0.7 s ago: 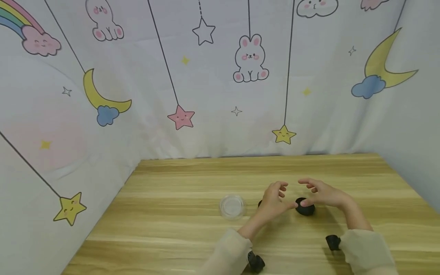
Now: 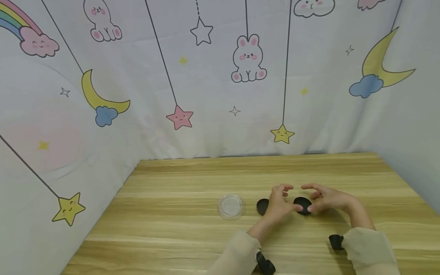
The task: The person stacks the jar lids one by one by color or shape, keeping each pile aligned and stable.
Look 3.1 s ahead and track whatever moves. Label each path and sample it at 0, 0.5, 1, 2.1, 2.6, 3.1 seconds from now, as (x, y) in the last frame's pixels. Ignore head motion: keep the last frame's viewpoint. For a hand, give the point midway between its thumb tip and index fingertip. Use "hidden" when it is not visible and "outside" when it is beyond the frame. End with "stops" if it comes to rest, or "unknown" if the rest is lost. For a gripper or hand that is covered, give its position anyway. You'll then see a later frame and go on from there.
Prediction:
black round jar lid: (302, 205) (301, 203) (299, 202) (276, 190) (268, 199) (265, 205)
left hand: (292, 196) (293, 202) (290, 202) (268, 191) (260, 199) (258, 205)
right hand: (299, 196) (300, 200) (298, 198) (275, 187) (267, 196) (264, 202)

